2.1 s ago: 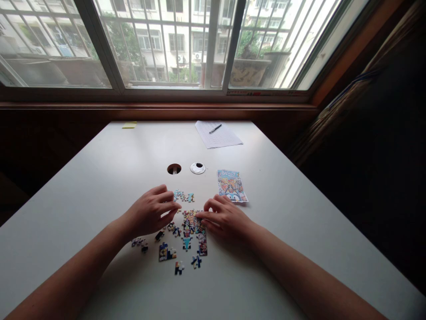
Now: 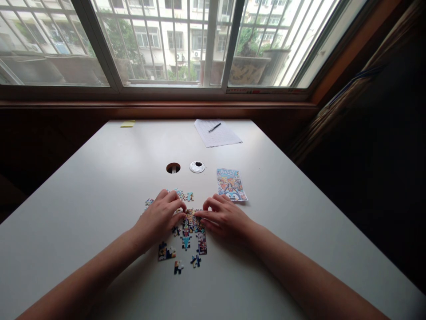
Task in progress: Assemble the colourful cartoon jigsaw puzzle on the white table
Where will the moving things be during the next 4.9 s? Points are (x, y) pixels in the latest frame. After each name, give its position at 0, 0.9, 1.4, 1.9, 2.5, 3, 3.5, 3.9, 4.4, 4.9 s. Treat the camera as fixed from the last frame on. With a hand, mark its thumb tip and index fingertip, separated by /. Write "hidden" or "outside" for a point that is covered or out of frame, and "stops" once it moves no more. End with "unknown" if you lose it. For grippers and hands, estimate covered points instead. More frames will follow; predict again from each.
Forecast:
right hand: (202, 222)/(196, 215) (202, 222)/(196, 215) (202, 222)/(195, 215) (199, 231)/(190, 220) (197, 235)/(188, 221) stops

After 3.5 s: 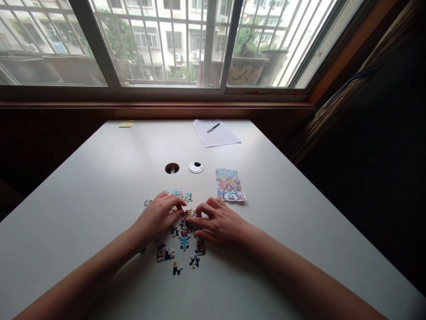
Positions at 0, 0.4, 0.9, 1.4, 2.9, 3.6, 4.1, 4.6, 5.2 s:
left hand: (182, 210)/(186, 209) (181, 209)/(186, 208) (181, 209)/(186, 206) (180, 209)/(184, 206) (178, 203)/(178, 202) (179, 204)/(178, 203) (181, 206)/(180, 207) (183, 208)/(185, 211) (184, 209)/(186, 212)
right hand: (195, 235)/(187, 221) (196, 235)/(187, 221) (196, 235)/(187, 221) (196, 236)/(187, 221) (196, 236)/(186, 221) (197, 235)/(187, 221) (202, 220)/(194, 216) stops

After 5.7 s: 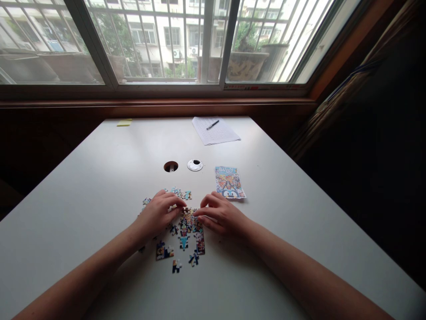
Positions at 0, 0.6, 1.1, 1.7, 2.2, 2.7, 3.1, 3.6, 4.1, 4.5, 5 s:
dark multicoloured jigsaw piece: (186, 211) (190, 212) (194, 217) (188, 211) (194, 215) (185, 208) stops
left hand: (182, 207)/(186, 209) (186, 209)/(188, 207) (193, 220)/(194, 217) (187, 211)/(185, 209) (194, 217)/(192, 218) (185, 208)/(187, 206) (182, 205)/(181, 207) stops

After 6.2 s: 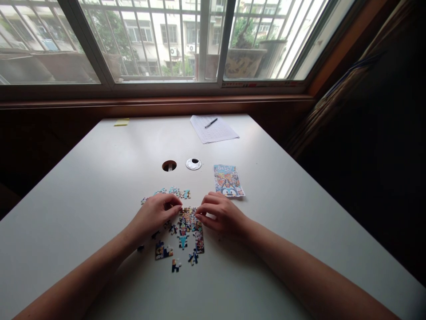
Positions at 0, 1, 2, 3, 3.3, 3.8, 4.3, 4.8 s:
dark multicoloured jigsaw piece: (182, 207) (182, 207) (182, 207) (164, 196) (154, 195) (134, 214) (132, 216) (131, 217)
left hand: (180, 206)/(182, 208) (179, 207)/(181, 208) (180, 207)/(182, 207) (163, 195)/(163, 190) (152, 193)/(152, 188) (130, 212)/(131, 209) stops
right hand: (198, 216)/(198, 217) (198, 217)/(199, 218) (198, 217)/(199, 218) (205, 204)/(204, 207) stops

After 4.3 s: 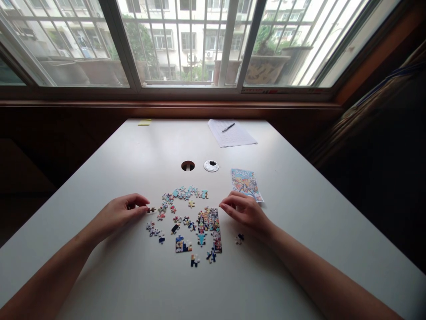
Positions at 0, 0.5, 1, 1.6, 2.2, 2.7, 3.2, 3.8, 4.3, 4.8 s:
reddish-pink jigsaw piece: (161, 216) (161, 216) (161, 216) (161, 216) (161, 216) (161, 216) (172, 217) (174, 214) stops
left hand: (150, 207)/(149, 206) (151, 207)/(152, 206) (151, 207)/(152, 206) (151, 207)/(152, 206) (153, 208)/(152, 207) (161, 211)/(163, 205) (168, 215)/(177, 214) (168, 214)/(175, 213) (171, 218)/(173, 214) (168, 215)/(173, 214)

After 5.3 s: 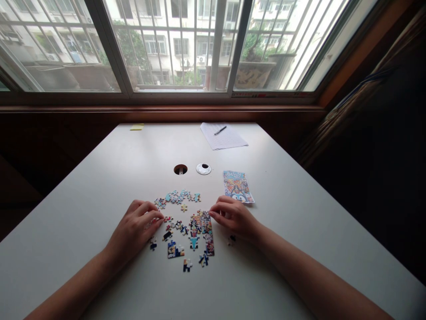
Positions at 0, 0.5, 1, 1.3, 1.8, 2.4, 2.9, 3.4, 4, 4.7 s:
reddish-pink jigsaw piece: (167, 219) (167, 219) (168, 219) (165, 218) (175, 212) (195, 210) (200, 212) (201, 212) (195, 210) (194, 213)
left hand: (161, 220)/(163, 220) (164, 223)/(167, 215) (167, 221)/(170, 220) (165, 221)/(166, 222) (176, 211)/(178, 210) (194, 206)/(192, 207) (199, 209)/(197, 211) (198, 215)/(200, 210) (191, 211)/(193, 209) (190, 215)/(193, 212)

